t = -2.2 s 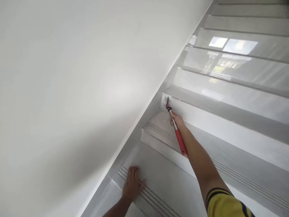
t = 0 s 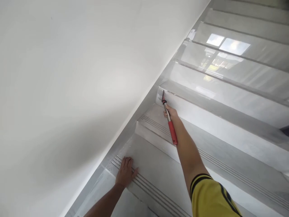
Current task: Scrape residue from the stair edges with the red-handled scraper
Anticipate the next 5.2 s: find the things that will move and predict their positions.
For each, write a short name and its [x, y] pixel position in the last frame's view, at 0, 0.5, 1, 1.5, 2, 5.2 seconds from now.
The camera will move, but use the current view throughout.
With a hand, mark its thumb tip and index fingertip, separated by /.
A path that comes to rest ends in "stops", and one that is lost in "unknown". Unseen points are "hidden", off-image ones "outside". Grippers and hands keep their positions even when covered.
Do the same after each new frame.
red-handled scraper: [169, 118] [173, 124] [165, 117] [164, 118] [165, 119] [162, 118]
right hand: [169, 107]/[167, 108] [167, 108]/[167, 108] [163, 105]/[162, 106] [164, 106]/[162, 109] [167, 110]/[165, 112] [160, 105]/[160, 108]

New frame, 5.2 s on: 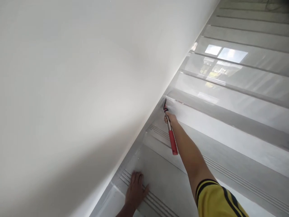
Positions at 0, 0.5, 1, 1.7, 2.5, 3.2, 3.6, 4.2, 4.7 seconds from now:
red-handled scraper: [169, 126] [169, 126] [186, 137] [183, 129] [179, 125] [179, 119] [173, 121] [185, 133] [170, 129]
right hand: [167, 112]/[167, 116] [166, 112]/[165, 116] [177, 126]/[179, 126] [175, 118]/[175, 118] [172, 116]/[172, 117] [169, 110]/[170, 111] [169, 111]/[170, 111] [177, 119]/[176, 118] [173, 112]/[171, 117]

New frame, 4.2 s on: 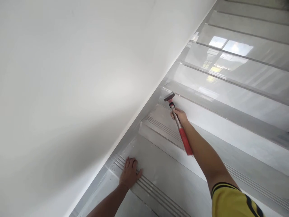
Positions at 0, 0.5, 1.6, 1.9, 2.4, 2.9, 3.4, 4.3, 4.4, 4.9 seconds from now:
red-handled scraper: [179, 124] [165, 120] [159, 120] [160, 118] [156, 117] [159, 115] [162, 119] [167, 125] [177, 127] [192, 126]
right hand: [171, 110]/[171, 109] [168, 103]/[166, 108] [164, 101]/[162, 106] [164, 100]/[162, 105] [163, 100]/[161, 104] [164, 100]/[162, 105] [165, 101]/[164, 106] [171, 106]/[170, 111] [177, 107]/[176, 113] [185, 104]/[186, 110]

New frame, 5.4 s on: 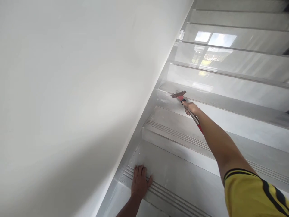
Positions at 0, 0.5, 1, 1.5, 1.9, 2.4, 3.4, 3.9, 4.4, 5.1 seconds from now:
red-handled scraper: [193, 117] [194, 116] [199, 114] [194, 112] [189, 110] [184, 105] [178, 107] [174, 108] [179, 111] [188, 98]
right hand: [182, 102]/[185, 108] [183, 102]/[186, 107] [185, 101]/[188, 106] [181, 100]/[183, 103] [174, 99]/[177, 102] [171, 98]/[175, 102] unknown

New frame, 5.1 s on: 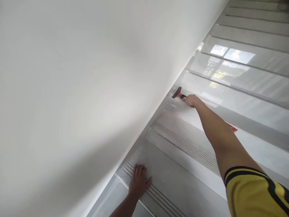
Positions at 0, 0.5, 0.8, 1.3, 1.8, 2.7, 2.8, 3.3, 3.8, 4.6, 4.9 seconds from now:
red-handled scraper: [201, 107] [202, 102] [204, 99] [209, 114] [191, 135] [184, 126] [189, 128] [182, 122] [183, 121] [184, 120] [185, 123]
right hand: [180, 99]/[186, 102] [181, 95]/[187, 99] [182, 94]/[188, 98] [187, 102]/[192, 107] [184, 119]/[183, 123] [176, 111]/[177, 115] [179, 112]/[180, 118] [173, 109]/[175, 113] [170, 109]/[171, 111] [172, 108]/[172, 109] [174, 111]/[175, 112]

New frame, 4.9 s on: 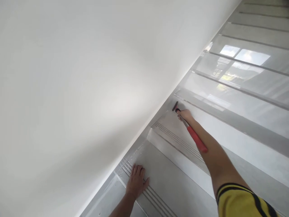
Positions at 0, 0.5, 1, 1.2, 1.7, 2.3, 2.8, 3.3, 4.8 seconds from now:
red-handled scraper: [187, 125] [184, 117] [189, 129] [191, 136] [188, 124] [180, 125] [179, 125] [180, 126] [187, 134]
right hand: [177, 112]/[178, 113] [174, 107]/[174, 108] unknown

